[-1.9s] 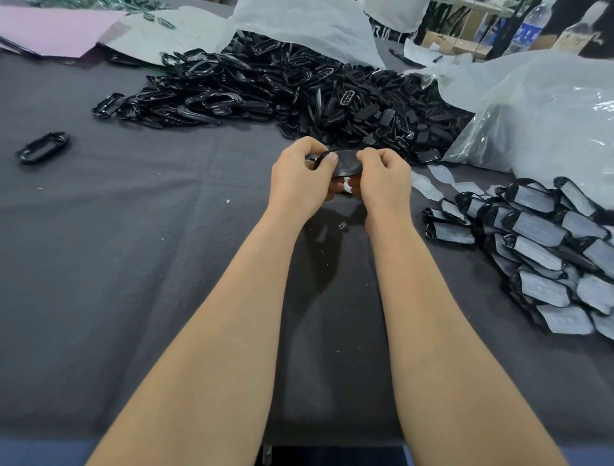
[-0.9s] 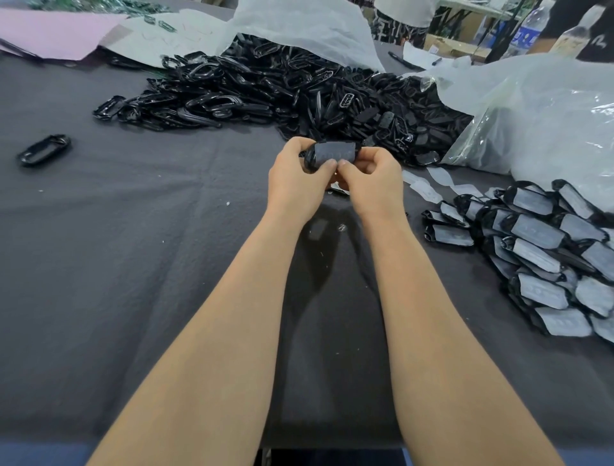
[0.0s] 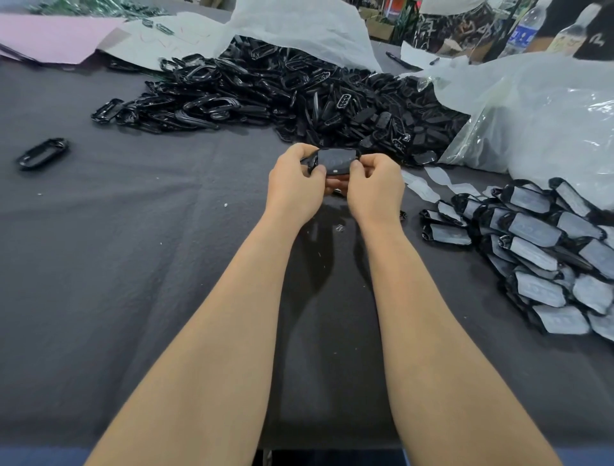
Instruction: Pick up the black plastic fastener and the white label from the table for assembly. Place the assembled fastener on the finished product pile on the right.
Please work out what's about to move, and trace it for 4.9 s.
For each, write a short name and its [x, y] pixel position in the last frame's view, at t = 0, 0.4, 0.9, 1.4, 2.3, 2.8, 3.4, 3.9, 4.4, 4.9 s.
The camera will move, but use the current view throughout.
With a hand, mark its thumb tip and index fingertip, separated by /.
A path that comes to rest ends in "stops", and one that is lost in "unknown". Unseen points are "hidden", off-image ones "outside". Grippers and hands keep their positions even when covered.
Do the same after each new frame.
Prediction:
black fastener with white label: [335, 160] [348, 161] [534, 186] [542, 195] hidden hidden hidden hidden hidden hidden
left hand: [319, 169]/[321, 154] [330, 163]/[331, 146] [523, 176]/[510, 167] [498, 171]/[489, 157] [247, 128]/[246, 120] [255, 129]/[254, 120] [271, 120]/[279, 117] [205, 128]/[205, 120] [150, 116]/[159, 116] [167, 120]/[164, 108]
right hand: [352, 162]/[349, 163] [365, 164]/[365, 147] [567, 186]/[568, 176] [561, 195]/[578, 173] [288, 144]/[294, 143] [309, 128]/[304, 120] [322, 143]/[313, 125] [250, 144]/[241, 132] [193, 147]/[193, 135] [200, 136]/[204, 135]

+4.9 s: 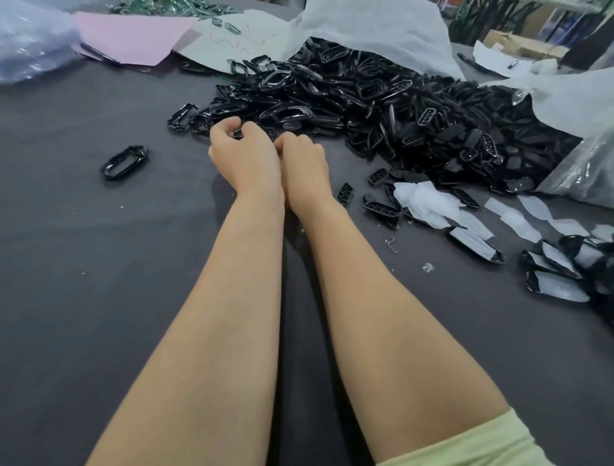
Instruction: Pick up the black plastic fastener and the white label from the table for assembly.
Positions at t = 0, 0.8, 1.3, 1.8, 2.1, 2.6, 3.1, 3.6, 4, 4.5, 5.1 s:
black oval fastener frame: hidden [332, 132] [404, 169] [412, 172] [417, 175] [417, 167] [420, 168] [412, 168] [424, 173] [435, 172] [413, 177]
black plastic fastener insert: hidden [378, 163] [428, 174] [420, 177] [419, 178] [422, 168] [426, 170] [437, 183] [429, 175] [432, 173] [419, 178]
left hand: [245, 133]/[243, 120] [317, 134]/[323, 136] [382, 169]/[398, 171] [387, 169]/[405, 171] [405, 175]/[408, 172] [396, 170]/[415, 175] [403, 166]/[415, 173] [385, 170]/[402, 174] [404, 169]/[423, 172] [412, 167]/[430, 176] [393, 169]/[410, 182]
right hand: [273, 149]/[276, 148] [379, 169]/[380, 157] [439, 182]/[445, 178] [434, 181]/[440, 177] [432, 177]/[436, 172] [447, 176]/[444, 167] [424, 179]/[425, 161] [445, 174]/[447, 158] [445, 170]/[454, 169] [447, 168]/[466, 163] [421, 185]/[422, 176]

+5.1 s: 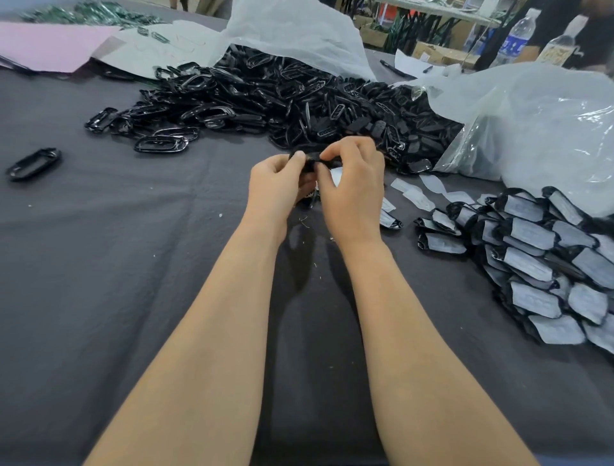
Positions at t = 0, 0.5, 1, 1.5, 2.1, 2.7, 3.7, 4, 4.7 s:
black oval fastener frame: [316, 160] [314, 159] [321, 159] [325, 162] [288, 151] [290, 152] [296, 149] stops
black plastic fastener insert: [320, 160] [345, 159] [325, 160] [328, 164] [291, 151] [293, 152] [299, 149] stops
translucent white label: hidden hidden hidden hidden [340, 185] [341, 166] [348, 164] [345, 166] [349, 172]
left hand: [298, 155]/[313, 165] [295, 161]/[301, 150] [313, 158]/[317, 153] [317, 162]/[321, 152] [276, 153]/[276, 149] [279, 154]/[278, 151] [285, 150]/[281, 144] stops
right hand: [322, 167]/[323, 159] [348, 156]/[355, 140] [339, 156]/[338, 151] [343, 159]/[342, 160] [341, 186]/[344, 177] [358, 165]/[350, 167] [352, 158]/[342, 160] [347, 175]/[348, 158] [328, 176]/[337, 169]

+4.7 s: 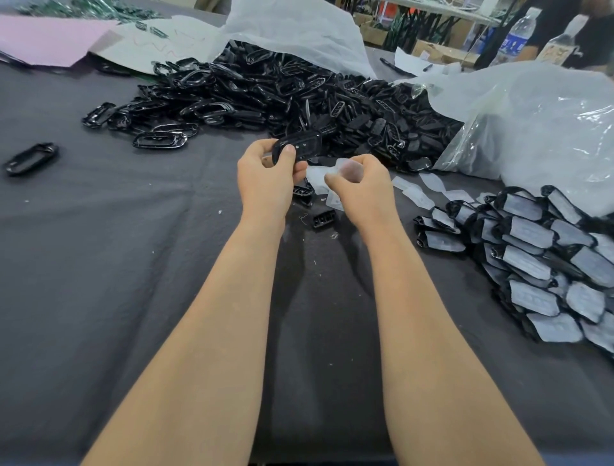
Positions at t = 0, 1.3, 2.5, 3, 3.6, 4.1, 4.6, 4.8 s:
black oval fastener frame: [297, 147] [320, 149] [324, 155] [323, 160] stops
translucent white label: [349, 170] [329, 150] [326, 154] [323, 160] [325, 164] [331, 165] [326, 160] [327, 160]
left hand: [286, 148]/[282, 142] [317, 151]/[314, 142] [318, 156]/[316, 150] [320, 161]/[325, 156] [319, 157]/[325, 157] [323, 157]/[330, 161] [322, 156]/[318, 150] [316, 161]/[317, 159]
right hand: [328, 174]/[336, 167] [339, 146]/[339, 145] [341, 150]/[338, 150] [337, 155]/[337, 158] [331, 155]/[333, 158] [341, 159]/[339, 161] stops

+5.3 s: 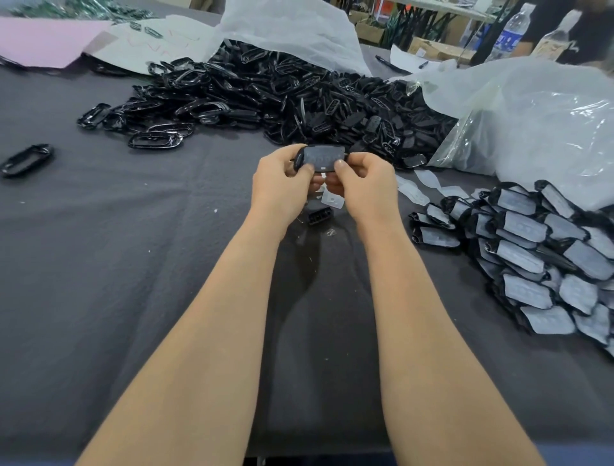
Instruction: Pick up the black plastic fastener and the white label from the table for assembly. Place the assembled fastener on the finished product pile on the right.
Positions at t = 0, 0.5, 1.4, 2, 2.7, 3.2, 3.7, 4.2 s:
black oval fastener frame: [321, 159] [381, 156] [531, 202] [512, 224] stops
translucent white label: [323, 159] [382, 156] [530, 202] [512, 224] stops
black oval fastener frame: [155, 140] [155, 140] [155, 140] [155, 140] [218, 145] [266, 149] [274, 151] [301, 157]
black plastic fastener insert: hidden hidden hidden hidden hidden hidden [293, 177] [333, 147]
left hand: [307, 168]/[320, 150] [363, 160]/[367, 141] [489, 187]/[469, 180] [207, 137]/[208, 126] [137, 140]/[140, 142] [251, 128]/[253, 138] [257, 150]/[258, 142] [279, 153]/[285, 146]
right hand: [338, 165]/[335, 164] [396, 156]/[400, 145] [536, 214]/[540, 196] [247, 162]/[239, 155] [166, 152]/[164, 148] [277, 147]/[272, 135] [302, 176]/[301, 174] [340, 153]/[339, 158]

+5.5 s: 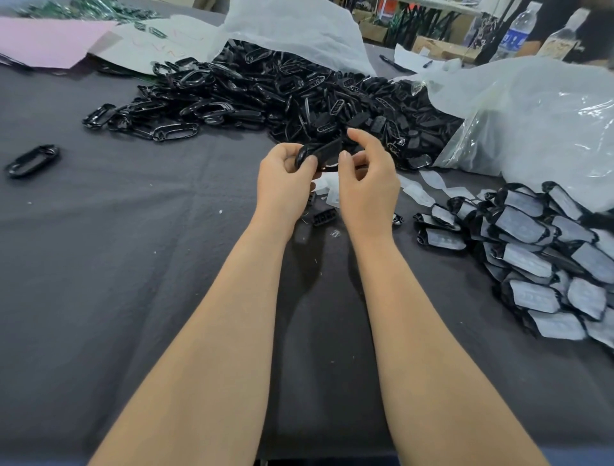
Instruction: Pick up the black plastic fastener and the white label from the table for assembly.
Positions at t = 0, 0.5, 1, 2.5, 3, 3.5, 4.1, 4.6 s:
black oval fastener frame: [321, 156] [325, 155] [326, 164] [303, 150] [302, 150] [304, 150] [321, 151] [336, 153]
black plastic fastener insert: [329, 152] [328, 157] [328, 165] [306, 150] [306, 150] [307, 150] hidden hidden
translucent white label: hidden hidden hidden [358, 153] [354, 149] [354, 152] [330, 154] [341, 154]
left hand: [310, 158]/[310, 150] [311, 154]/[312, 149] [313, 159]/[317, 156] [284, 154]/[282, 145] [285, 153]/[283, 146] [287, 153]/[285, 145] [312, 155]/[311, 142] [325, 156]/[328, 145]
right hand: [346, 153]/[347, 133] [343, 155]/[349, 149] [344, 160]/[347, 159] [349, 161]/[355, 156] [356, 151]/[355, 155] [357, 162]/[361, 151] [346, 151]/[345, 150] [354, 151]/[361, 146]

